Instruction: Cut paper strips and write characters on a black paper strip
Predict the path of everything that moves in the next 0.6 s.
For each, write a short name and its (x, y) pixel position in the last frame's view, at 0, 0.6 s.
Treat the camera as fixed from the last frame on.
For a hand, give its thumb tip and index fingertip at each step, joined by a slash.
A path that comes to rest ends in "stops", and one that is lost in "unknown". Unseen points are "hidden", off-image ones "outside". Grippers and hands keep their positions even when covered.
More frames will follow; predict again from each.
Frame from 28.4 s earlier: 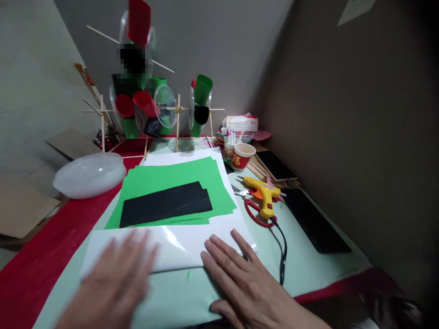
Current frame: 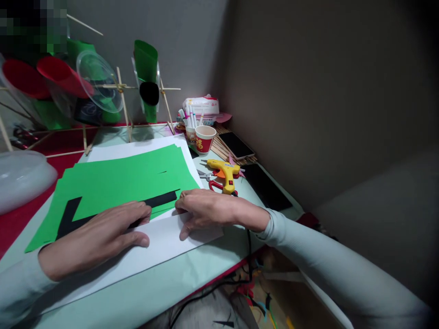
right hand: (180, 239)/(183, 221) (186, 223)/(181, 218)

